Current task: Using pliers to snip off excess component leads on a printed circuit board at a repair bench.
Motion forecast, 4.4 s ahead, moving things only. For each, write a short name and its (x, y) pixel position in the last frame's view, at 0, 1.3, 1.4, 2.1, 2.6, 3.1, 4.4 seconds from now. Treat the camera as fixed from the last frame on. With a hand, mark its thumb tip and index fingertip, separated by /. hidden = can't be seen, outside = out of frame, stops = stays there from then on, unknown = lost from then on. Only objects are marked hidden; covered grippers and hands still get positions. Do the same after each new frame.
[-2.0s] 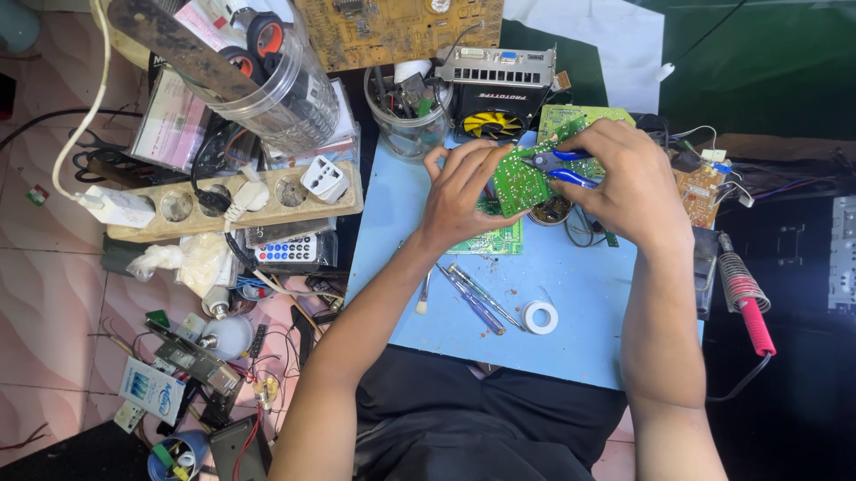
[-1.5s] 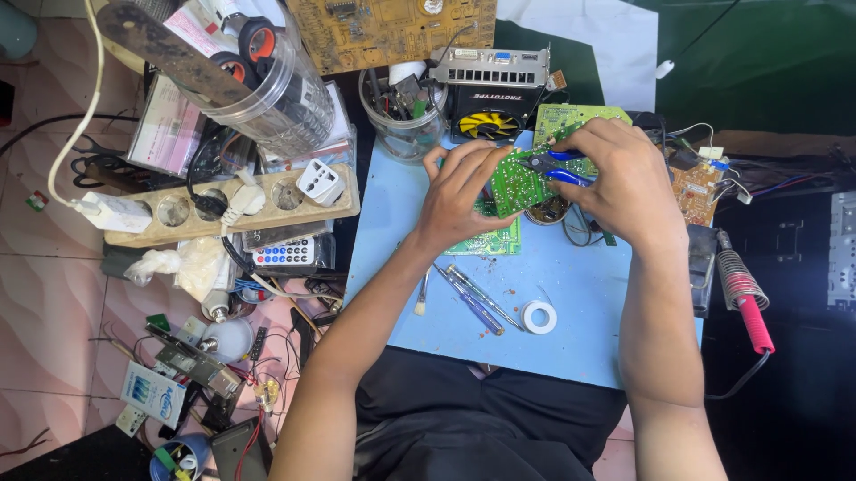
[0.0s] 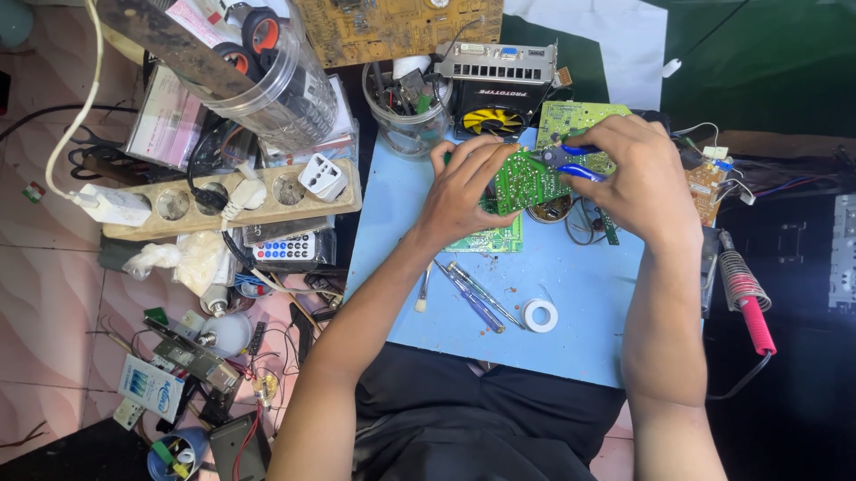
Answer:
blue-handled cutting pliers: (570, 160) (567, 163) (566, 164) (562, 163) (563, 164) (561, 164) (554, 169)
right hand: (569, 177)/(570, 148) (566, 179)/(566, 152) (565, 179)/(562, 152) (561, 181)/(562, 150) (561, 180)/(562, 151) (560, 177)/(560, 152) (545, 185)/(555, 153)

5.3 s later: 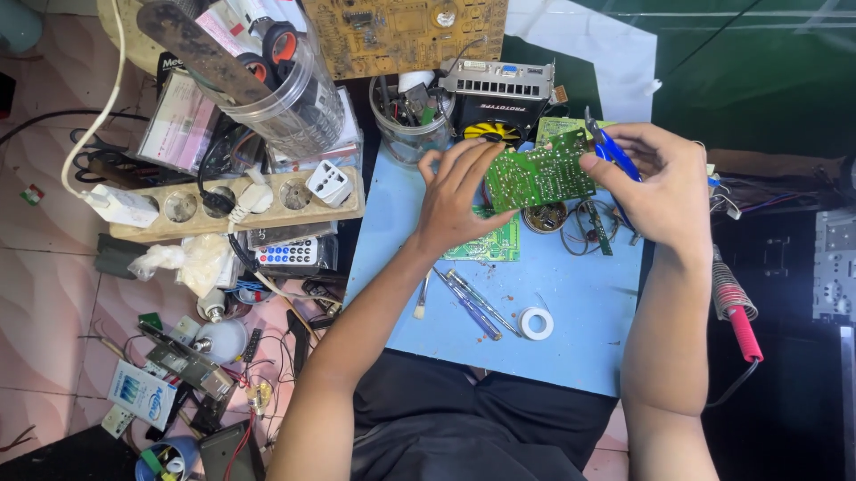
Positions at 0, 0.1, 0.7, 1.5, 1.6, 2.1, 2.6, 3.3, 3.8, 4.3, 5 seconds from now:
green and yellow circuit board: (540, 171) (534, 172) (521, 185) (492, 197) (505, 173) (528, 162) (528, 168) (526, 171) (525, 169) (525, 166) (525, 173)
blue-handled cutting pliers: (607, 150) (605, 154) (592, 166) (572, 166) (579, 162) (626, 145) (585, 186) (562, 197) stops
left hand: (521, 206)/(502, 147) (513, 199)/(495, 142) (520, 230)/(517, 155) (459, 248)/(520, 214) (494, 238)/(529, 199) (518, 200)/(490, 140) (518, 202)/(502, 146) (519, 205)/(505, 147) (519, 203)/(503, 148) (521, 200)/(502, 146) (523, 208)/(511, 154)
right hand: (584, 158)/(598, 137) (578, 165)/(590, 139) (579, 182)/(582, 150) (555, 187)/(569, 150) (556, 178)/(576, 144) (596, 153)/(620, 131) (575, 210)/(594, 172) (550, 218)/(569, 184) (553, 218)/(571, 184) (544, 218)/(568, 186) (563, 210)/(566, 178)

